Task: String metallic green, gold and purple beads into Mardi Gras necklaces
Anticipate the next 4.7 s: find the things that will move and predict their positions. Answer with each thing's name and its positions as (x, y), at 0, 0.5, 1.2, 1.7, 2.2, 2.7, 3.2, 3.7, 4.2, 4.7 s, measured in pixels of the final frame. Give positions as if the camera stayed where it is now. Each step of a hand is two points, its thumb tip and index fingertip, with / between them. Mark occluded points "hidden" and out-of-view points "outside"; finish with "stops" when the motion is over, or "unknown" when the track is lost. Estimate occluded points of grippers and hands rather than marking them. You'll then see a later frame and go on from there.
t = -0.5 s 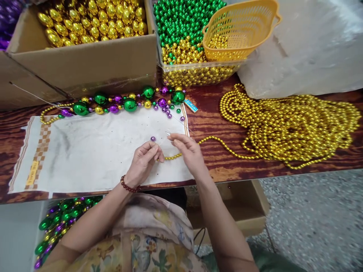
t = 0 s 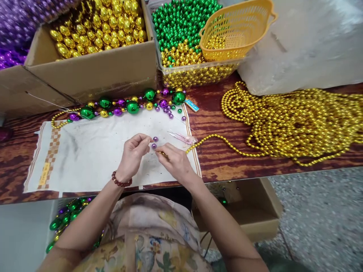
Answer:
short gold bead strand: (196, 145) (192, 148) (176, 165) (138, 174) (72, 187) (102, 190) (103, 190) (101, 191) (99, 191) (111, 166)
left hand: (152, 138)/(152, 143) (158, 161)/(152, 169) (146, 176)/(139, 182) (90, 171)/(94, 173) unknown
right hand: (158, 153)/(154, 153) (154, 163)/(155, 159) (212, 156)/(209, 156) (190, 180)/(190, 177) (110, 198)/(118, 199) (136, 184)/(139, 182) (140, 184)/(142, 183) (140, 186)/(140, 184) (141, 185)/(142, 188) (156, 170)/(156, 170)

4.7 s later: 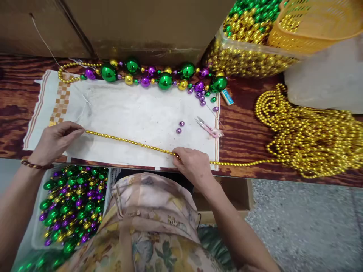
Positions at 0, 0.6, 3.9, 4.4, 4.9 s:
short gold bead strand: (130, 141) (139, 148) hidden outside (49, 81)
thin white thread: (85, 100) (85, 100) (143, 110) (134, 122) (104, 125)
left hand: (82, 132)/(83, 132) (192, 155)/(198, 149) (107, 112)/(107, 126) (106, 121)/(109, 124) (54, 122)/(58, 124)
right hand: (178, 155)/(176, 155) (198, 151)/(193, 150) (176, 79)/(170, 95) (161, 118)/(163, 128) (205, 103)/(194, 110)

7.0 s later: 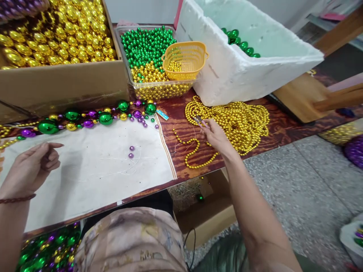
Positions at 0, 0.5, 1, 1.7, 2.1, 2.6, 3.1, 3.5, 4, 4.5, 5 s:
pink thread snips: (187, 140) (206, 138) (203, 136) (180, 156) (180, 155) (145, 132) stops
thin white thread: (102, 157) (108, 159) (107, 159) (109, 168) (110, 166) (115, 160) (115, 158) hidden hidden hidden (155, 157)
left hand: (56, 142)/(61, 145) (62, 142)/(66, 146) (66, 143)/(69, 147) (155, 161)/(157, 157) (156, 158)/(157, 156) (153, 162)/(156, 160) (157, 160)/(159, 157) (157, 141)/(161, 141) (172, 133)/(168, 138) (170, 117)/(174, 120) (153, 160)/(153, 161)

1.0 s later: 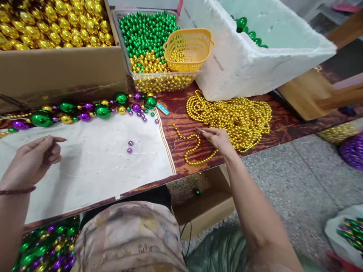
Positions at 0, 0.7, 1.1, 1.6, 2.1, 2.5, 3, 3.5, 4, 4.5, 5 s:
pink thread snips: (204, 132) (179, 152) (180, 151) (145, 127) stops
long beading needle: hidden hidden hidden hidden hidden hidden hidden hidden (149, 155) (133, 160) (135, 166)
thin white thread: (105, 153) (107, 163) (107, 161) (113, 155) (112, 153) hidden hidden hidden (154, 153) (134, 150) (135, 152)
left hand: (60, 136)/(64, 141) (155, 157)/(157, 153) (155, 153)/(156, 152) (152, 158)/(155, 155) (157, 155)/(158, 153) (157, 136)/(161, 136) (172, 128)/(168, 133) (172, 111)/(175, 114) (152, 156)/(152, 157) (134, 154)/(135, 154) (136, 158)/(137, 160)
right hand: (202, 133)/(201, 129) (182, 155)/(179, 147) (183, 154)/(180, 148) (143, 130)/(144, 123) (179, 139)/(176, 138) (251, 184)/(252, 190) (188, 173)/(186, 176) (169, 159)/(170, 163) (153, 148)/(157, 152) (140, 150)/(138, 149) (138, 148)/(139, 151)

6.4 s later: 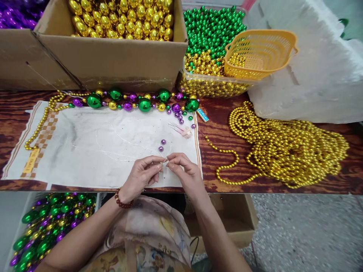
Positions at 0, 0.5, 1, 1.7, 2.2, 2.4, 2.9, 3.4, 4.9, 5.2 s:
thin white thread: (167, 161) (166, 162) (166, 162) (167, 163) (167, 163) (167, 163) (165, 163) (165, 164) (168, 169) (170, 169)
left hand: (164, 165)/(167, 161) (165, 166)/(167, 162) (164, 165)/(168, 163) (163, 166)/(168, 163) (163, 167)/(168, 163) (163, 166)/(168, 164) (161, 166)/(171, 163) (160, 167)/(170, 166) (164, 169)/(168, 170) (165, 169)/(166, 170)

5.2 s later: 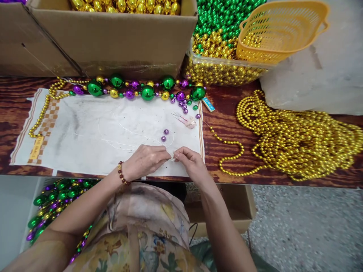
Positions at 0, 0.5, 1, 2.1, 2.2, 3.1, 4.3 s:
pink thread snips: (185, 121) (185, 121) (185, 121) (188, 121) (186, 120) (219, 151) (215, 202)
long beading needle: (171, 159) (172, 158) (164, 149) (168, 151) (168, 152) (183, 160) (207, 188)
thin white thread: (173, 159) (175, 157) (166, 149) (159, 159) (160, 159) (175, 165) (214, 191)
left hand: (168, 158)/(169, 159) (169, 157)/(172, 159) (167, 146)/(170, 143) (179, 145)/(176, 146) (178, 145)/(175, 146) (192, 160)/(189, 162) (210, 193)/(207, 197)
right hand: (174, 152)/(176, 160) (180, 146)/(178, 153) (171, 148)/(169, 145) (192, 128)/(189, 127) (187, 122)/(186, 121) (224, 155)/(216, 152) (219, 204)/(215, 195)

